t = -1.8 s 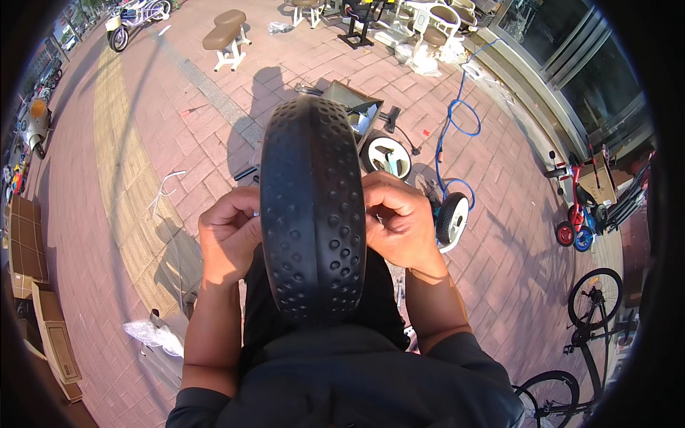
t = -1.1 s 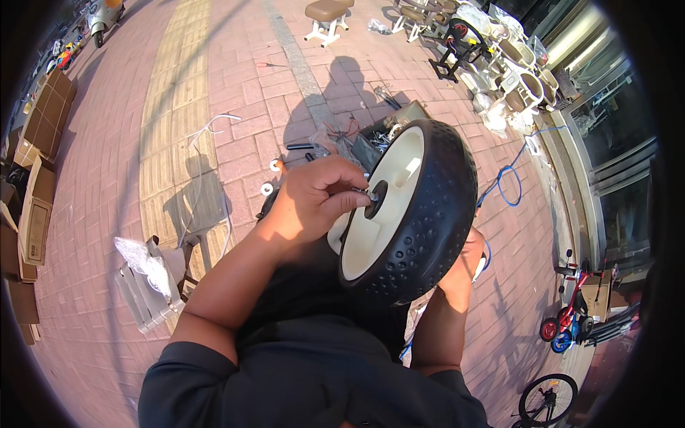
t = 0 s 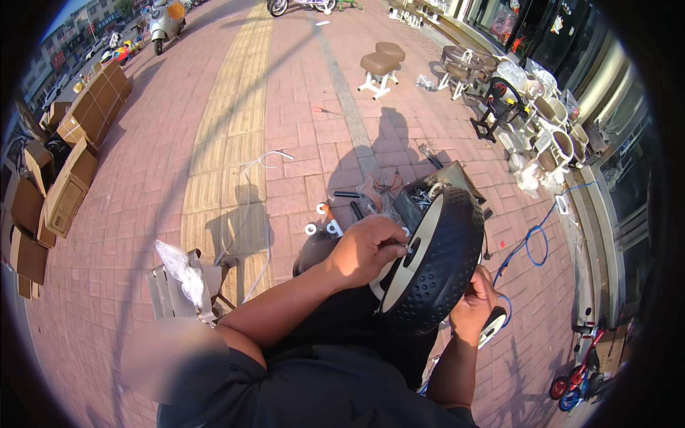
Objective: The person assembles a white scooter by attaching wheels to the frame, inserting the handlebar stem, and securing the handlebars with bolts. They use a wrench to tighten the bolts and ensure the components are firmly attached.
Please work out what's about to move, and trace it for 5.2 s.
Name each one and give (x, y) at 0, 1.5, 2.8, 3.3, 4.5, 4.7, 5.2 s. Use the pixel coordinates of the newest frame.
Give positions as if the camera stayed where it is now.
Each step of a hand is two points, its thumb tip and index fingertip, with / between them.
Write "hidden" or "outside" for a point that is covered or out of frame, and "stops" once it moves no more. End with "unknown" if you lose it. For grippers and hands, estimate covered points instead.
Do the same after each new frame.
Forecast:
white scooter frame with black-tyred wheel: (430, 260) (428, 256) (434, 263) (433, 265) (388, 250) stops
left hand: (402, 252)/(401, 241) (396, 242)/(399, 238) (393, 247)/(396, 242) (391, 259)/(397, 245) (372, 243)/(386, 245) stops
right hand: (453, 276)/(457, 269) (452, 271)/(451, 261) (459, 281)/(455, 267) (459, 281)/(456, 268) (437, 281)/(440, 272) stops

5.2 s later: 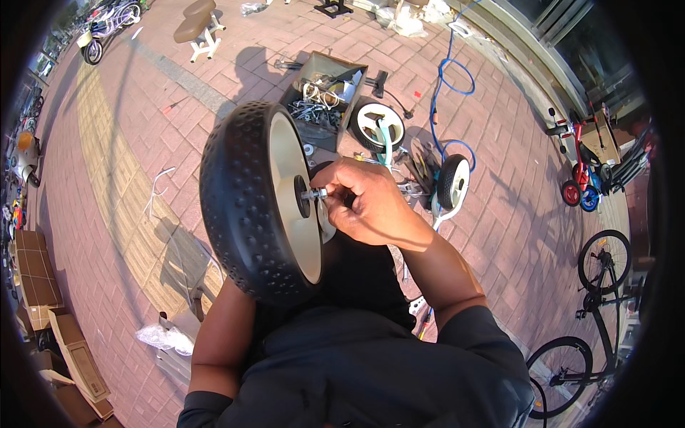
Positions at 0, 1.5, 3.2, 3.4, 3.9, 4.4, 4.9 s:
white scooter frame with black-tyred wheel: (262, 203) (266, 201) (266, 199) (265, 200) (271, 200) (266, 193) (286, 181)
small silver axle nut: (321, 194) (321, 191) (326, 189) (327, 191) (326, 192) (321, 186) (332, 177)
left hand: (258, 200)/(273, 189) (260, 200)/(273, 186) (257, 203)/(264, 183) (260, 203)/(267, 184) (243, 199)/(262, 183) (233, 197)/(251, 178) (244, 191)/(248, 187)
right hand: (328, 198)/(322, 190) (324, 194)/(324, 189) (331, 192)/(322, 182) (334, 195)/(323, 186) (335, 200)/(319, 183) (327, 186)/(322, 179) (341, 187)/(331, 170)

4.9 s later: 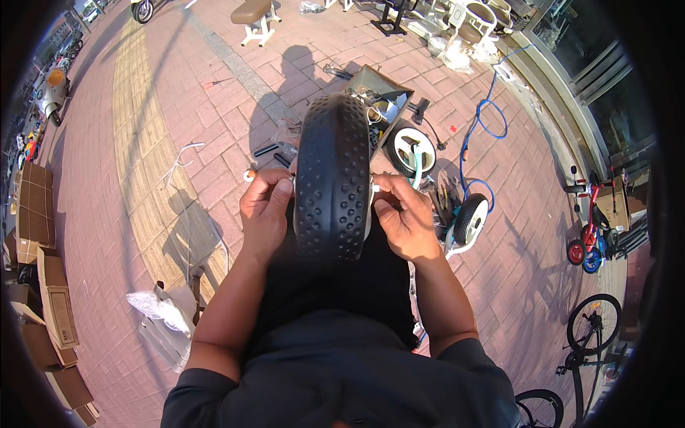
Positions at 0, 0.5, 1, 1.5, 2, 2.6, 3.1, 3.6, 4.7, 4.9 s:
white scooter frame with black-tyred wheel: (333, 182) (357, 181) (360, 179) (356, 180) (354, 179) (348, 174) (326, 108) (322, 98) (244, 81) (246, 82)
small silver axle nut: (291, 182) (314, 180) (313, 178) (313, 177) (310, 181) (303, 176) (287, 104) (286, 97) hidden hidden
small silver axle nut: (377, 188) hidden hidden hidden hidden hidden hidden hidden (287, 75) (293, 84)
left hand: (288, 182)/(292, 178) (303, 176)/(307, 169) (308, 187)/(310, 176) (305, 181)/(308, 178) (302, 180)/(308, 173) (294, 167)/(313, 186) (274, 95)/(290, 121) (276, 87)/(284, 112) (233, 72)/(245, 73) (233, 71)/(246, 74)
right hand: (383, 200)/(377, 182) (391, 185)/(387, 178) (394, 190)/(389, 175) (389, 187)/(378, 178) (386, 183)/(380, 185) (380, 172)/(383, 188) (360, 101)/(360, 120) (348, 93)/(336, 106) (366, 227)/(368, 229) (360, 225)/(364, 225)

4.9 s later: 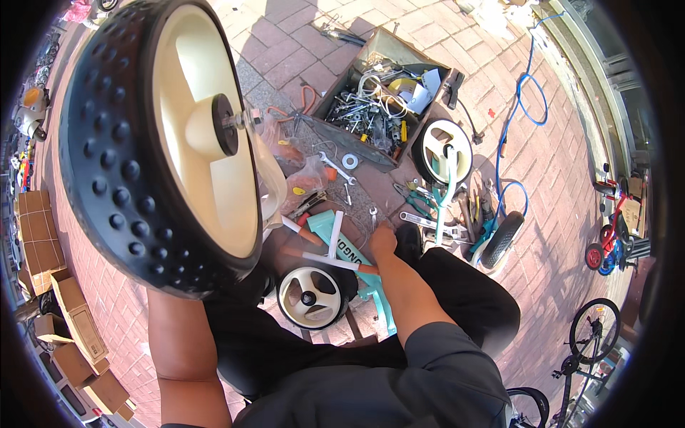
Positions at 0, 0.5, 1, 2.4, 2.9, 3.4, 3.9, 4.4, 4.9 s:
white scooter frame with black-tyred wheel: (166, 144) (191, 144) (233, 185) (236, 205) (229, 214) (301, 237) (229, 212) (279, 249) (257, 210)
silver open-end wrench: (375, 221) (371, 152) (348, 205) (346, 295) (359, 218) (421, 252) (343, 308) (391, 241) (355, 244)
small silver axle nut: (254, 118) (280, 120) (312, 190) (288, 248) (325, 216) (312, 232) (288, 259) (349, 268) (331, 227)
left hand: (136, 139)/(162, 126) (160, 147)/(176, 127) (221, 194)/(217, 170) (198, 208)/(211, 194) (218, 219)/(230, 198) (235, 214)/(245, 208) (195, 215)/(211, 199) (230, 225)/(248, 217) (246, 215)/(239, 206)
right hand: (375, 230)/(380, 228) (367, 169)/(366, 169) (337, 243)/(331, 211) (327, 358)/(342, 321) (375, 211)/(368, 223) (469, 238)/(468, 207) (322, 361)/(340, 338) (431, 184)/(431, 192) (323, 293)/(336, 287)

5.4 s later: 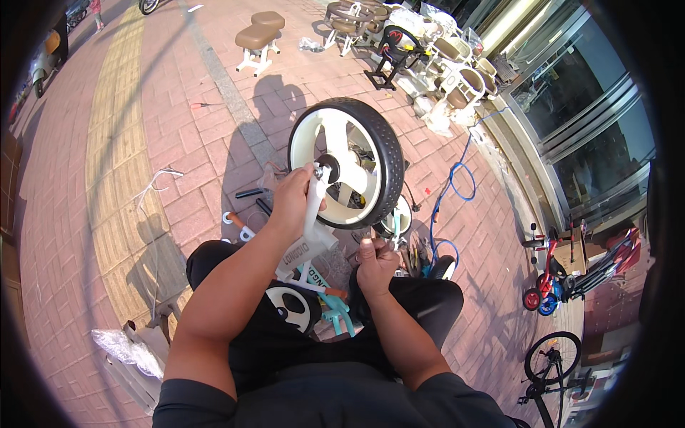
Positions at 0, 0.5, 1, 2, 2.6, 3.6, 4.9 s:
white scooter frame with black-tyred wheel: (342, 166) (344, 172) (343, 152) (312, 172) (301, 165) (317, 180) (330, 203)
silver open-end wrench: (364, 240) (384, 225) (407, 207) (378, 197) (360, 220) (395, 209) (402, 209)
small silver axle nut: (318, 171) (347, 176) (394, 169) (357, 197) (348, 181) (356, 201) hidden
left hand: (309, 166)/(319, 179) (334, 197)/(339, 194) (303, 154)/(319, 145) (292, 161)/(301, 145) (285, 164)/(296, 142) (322, 175)/(322, 161) (309, 166)/(319, 186)
right hand: (364, 239)/(359, 249) (331, 229)/(345, 208) (369, 224)/(367, 197) (373, 205)/(380, 187) (357, 259)/(356, 250) (422, 201)/(426, 210) (419, 177)/(422, 173)

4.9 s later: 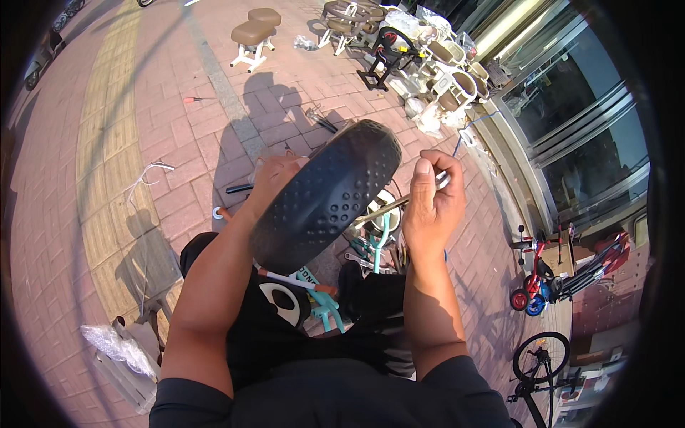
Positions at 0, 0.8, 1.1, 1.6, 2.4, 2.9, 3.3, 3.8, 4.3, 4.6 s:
white scooter frame with black-tyred wheel: (324, 197) (320, 194) (296, 164) (288, 168) (304, 168) (290, 164) (323, 183) (321, 193) (313, 191) (297, 185)
silver open-end wrench: (396, 203) (371, 206) (328, 224) (358, 213) (349, 221) (343, 206) (371, 224) (387, 199) (365, 216) (356, 215)
small silver axle nut: hidden hidden (334, 178) (336, 195) (340, 181) (337, 181) (339, 191) (341, 206) (344, 225) (336, 220)
left hand: (304, 160)/(313, 180) (301, 165)/(300, 185) (285, 151)/(290, 170) (284, 161)/(288, 181) (298, 157)/(296, 174) (281, 154)/(291, 177) (294, 153)/(298, 175) (310, 172)/(309, 181) (328, 196)/(329, 183) (309, 191)/(308, 188)
right hand: (413, 173)/(416, 169) (394, 167)/(383, 181) (318, 254)/(315, 262) (355, 223)/(363, 220) (338, 254)/(352, 227) (343, 216)/(336, 220) (383, 228)/(388, 212) (396, 167)/(417, 171) (374, 221)/(392, 201) (354, 219)/(389, 211)

